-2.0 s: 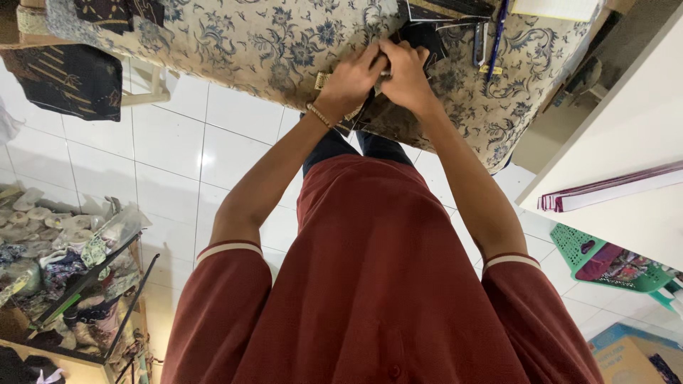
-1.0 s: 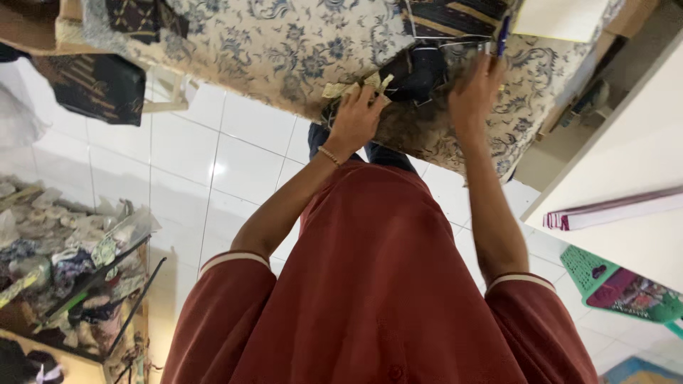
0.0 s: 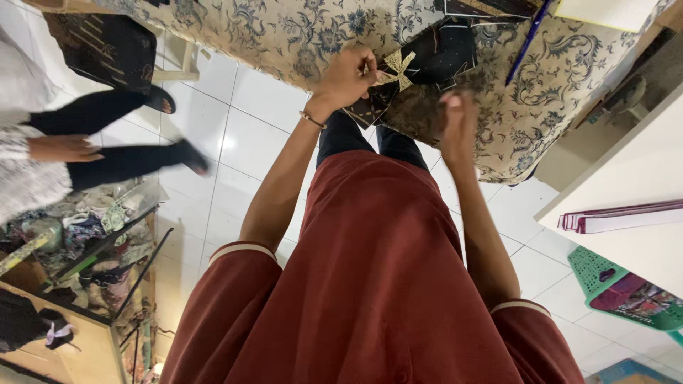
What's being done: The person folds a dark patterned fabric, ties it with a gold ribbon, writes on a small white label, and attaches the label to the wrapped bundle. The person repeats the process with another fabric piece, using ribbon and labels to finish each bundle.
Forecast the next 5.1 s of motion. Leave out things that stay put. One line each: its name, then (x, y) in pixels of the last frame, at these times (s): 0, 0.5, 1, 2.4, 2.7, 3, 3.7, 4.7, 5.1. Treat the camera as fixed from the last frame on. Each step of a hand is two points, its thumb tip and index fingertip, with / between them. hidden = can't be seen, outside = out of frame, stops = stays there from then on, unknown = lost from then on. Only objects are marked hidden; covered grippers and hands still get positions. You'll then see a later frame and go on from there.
small bundle of dark fabric pieces: (411, 68) (411, 68) (411, 68) (411, 68) (411, 68) (411, 68) outside outside outside
short gold ribbon tie: (397, 70) (404, 73) (404, 73) (402, 68) (402, 68) (402, 68) (361, 1) outside outside
short gold ribbon piece: hidden hidden (358, 61) (345, 69) (297, 28) outside stops
thread snips: (433, 86) (391, 120) (387, 112) (404, 104) (501, 72) (508, 59) (521, 49) stops
large dark patterned fabric: (486, 7) (486, 7) (486, 7) (486, 7) (486, 7) (486, 7) outside outside outside
left hand: (378, 73)/(372, 74) (380, 75)/(377, 75) (378, 82)/(375, 79) (330, 59)/(337, 48) outside (388, 35)/(378, 10) outside outside outside
right hand: (456, 102)/(446, 102) (394, 99)/(382, 119) (395, 89)/(379, 111) (418, 94)/(403, 115) (495, 79)/(514, 65) (476, 86)/(503, 65) outside outside outside

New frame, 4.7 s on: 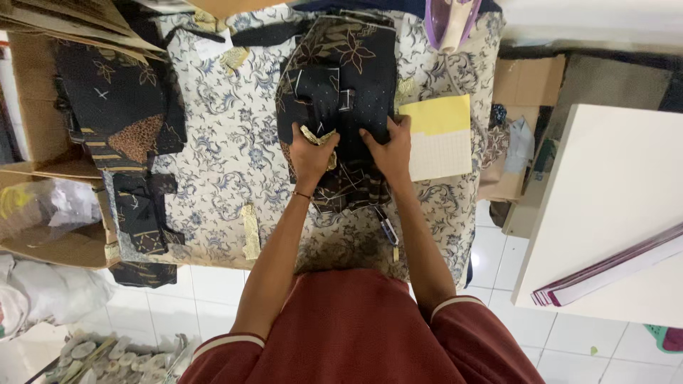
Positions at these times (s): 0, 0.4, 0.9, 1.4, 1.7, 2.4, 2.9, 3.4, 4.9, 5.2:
small bundle of dark fabric pieces: (320, 123) (316, 119) (298, 120) (302, 138) (304, 134) (171, 238) (284, 214) hidden hidden hidden
short gold ribbon tie: (319, 141) (316, 137) (300, 130) (308, 147) (310, 145) (177, 236) (284, 223) hidden hidden hidden
large dark patterned fabric: (347, 107) (342, 108) (307, 122) (305, 143) (308, 141) (164, 243) (259, 222) (237, 219) (289, 210) (301, 215)
left hand: (336, 135)/(294, 123) (333, 133)/(298, 120) (320, 128)/(312, 117) (322, 140)/(289, 128) (323, 136)/(293, 124) (197, 222)/(186, 212) (302, 220)/(276, 201) (296, 213)/(283, 198) (303, 204)/(300, 191) (276, 237)/(267, 226)
right hand: (362, 132)/(375, 116) (351, 142)/(366, 117) (318, 150)/(318, 137) (342, 147)/(364, 122) (332, 152)/(345, 135) (223, 230)/(237, 208) (324, 226)/(333, 213) (272, 240)/(275, 220) (310, 213)/(336, 190) (311, 219)/(341, 192)

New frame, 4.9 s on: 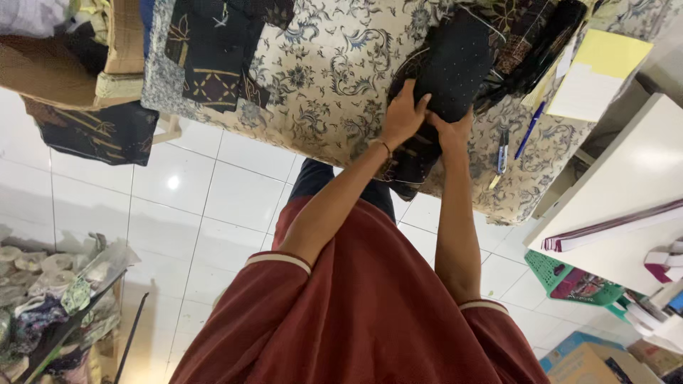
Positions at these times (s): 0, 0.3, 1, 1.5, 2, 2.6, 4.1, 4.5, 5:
large dark patterned fabric: (440, 94) (440, 102) (418, 88) (419, 87) (426, 88) (420, 86) (513, 131) stops
wide gold patterned cloth strip: hidden hidden hidden hidden hidden hidden (195, 98) (195, 98) (197, 115)
left hand: (428, 97)/(415, 82) (375, 129)/(369, 111) (437, 101)/(390, 84) (438, 99)/(400, 78) (437, 91)/(412, 66) (432, 89)/(416, 61) (248, 242)/(249, 244) (229, 239)/(234, 238) (191, 249)/(201, 251)
right hand: (427, 113)/(461, 96) (429, 119)/(461, 101) (412, 122)/(448, 94) (420, 115)/(442, 91) (421, 109)/(462, 90) (426, 133)/(463, 100) (430, 136)/(475, 126) (149, 136)/(149, 130) (184, 110)/(199, 102)

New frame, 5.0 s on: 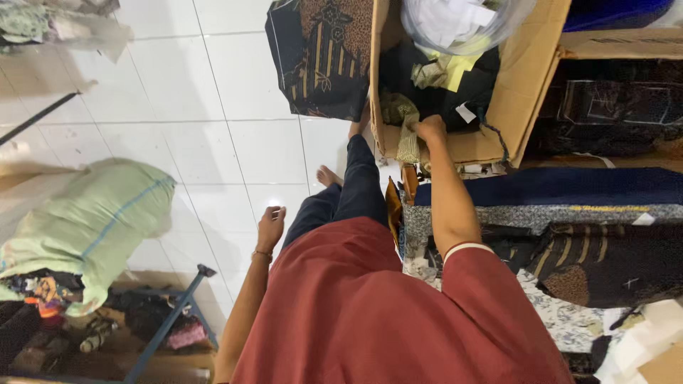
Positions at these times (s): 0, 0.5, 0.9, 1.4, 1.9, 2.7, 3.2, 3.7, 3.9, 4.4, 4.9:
long gold ribbon: hidden hidden hidden hidden hidden hidden hidden (424, 111) (433, 96) (609, 138) (529, 256)
wide gold patterned cloth strip: (407, 133) (411, 120) (418, 109) (417, 93) (417, 88) (418, 95) (414, 94) (412, 96) (399, 91) (395, 67) (390, 43)
left hand: (284, 207)/(279, 207) (342, 148)/(339, 143) (415, 97)/(415, 104) (414, 93)/(414, 88) (419, 95)/(418, 93) (416, 97)/(417, 92) (419, 98)/(416, 102) (407, 86)/(401, 88) (397, 70)/(392, 71) (466, 32)/outside (574, 244)/(583, 244)
right hand: (408, 124)/(420, 131) (422, 99)/(426, 107) (435, 90)/(431, 104) (424, 94)/(433, 92) (422, 94)/(429, 97) (430, 102)/(429, 102) (426, 101)/(425, 101) (435, 102)/(434, 105) (463, 107)/(463, 102) outside (569, 308)/(568, 307)

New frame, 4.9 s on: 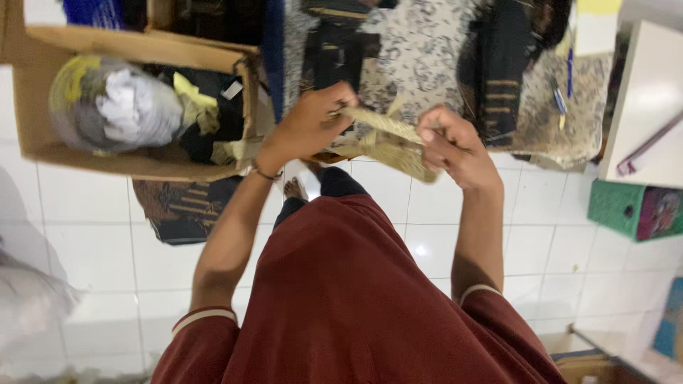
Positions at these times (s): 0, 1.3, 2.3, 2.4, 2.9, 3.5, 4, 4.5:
long gold ribbon: (393, 130) (404, 98) (420, 134) stops
blue pen: (570, 70) (570, 70) (457, 75) (405, 81) (303, 176) (301, 173) (263, 155) (199, 143)
small white label: hidden hidden hidden hidden hidden hidden (54, 109) (158, 120)
left hand: (354, 114)/(354, 107) (403, 90)/(395, 86) (239, 224)/(229, 229) (206, 225)/(200, 229) (127, 147)/(103, 141) (120, 113)/(101, 118) (61, 107)/(42, 111) (150, 121)/(167, 116)
right hand: (423, 130)/(424, 129) (518, 130)/(524, 122) (453, 91)/(455, 90) (406, 93)/(408, 94) (303, 185)/(308, 180) (297, 181)/(297, 177) (263, 164)/(265, 162) (208, 161)/(218, 123)

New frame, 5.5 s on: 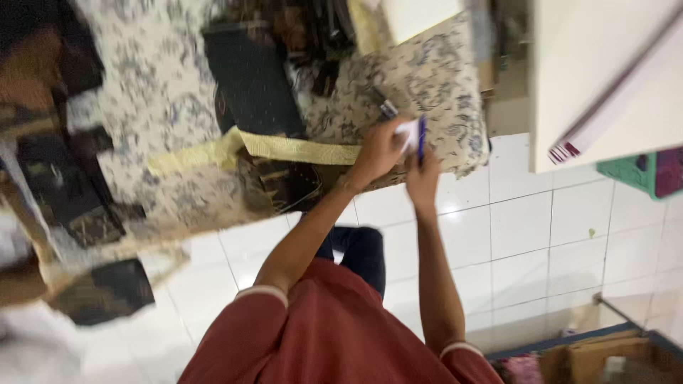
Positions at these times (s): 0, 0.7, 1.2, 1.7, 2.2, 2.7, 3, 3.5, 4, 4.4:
blue pen: (420, 140) (476, 90) (449, 98) (439, 98) (446, 110) (469, 128) (466, 133) (374, 201) (180, 309) (70, 325)
small white label: (408, 133) (412, 91) (416, 89) (422, 89) (421, 96) (439, 117) (427, 131) (352, 217) (170, 332) (71, 341)
left hand: (411, 132)/(415, 118) (410, 92)/(410, 78) (420, 99)/(419, 71) (412, 105)/(410, 75) (407, 89)/(407, 69) (442, 122)/(432, 112) (429, 137)/(420, 132) (345, 220)/(346, 226) (177, 336)/(169, 326) (78, 350)/(80, 340)
right hand: (412, 148)/(408, 147) (465, 84)/(446, 91) (440, 87)/(435, 88) (416, 98)/(430, 89) (426, 104)/(435, 102) (441, 122)/(454, 122) (437, 131)/(452, 126) (351, 214)/(346, 199) (164, 326)/(163, 308) (67, 344)/(72, 328)

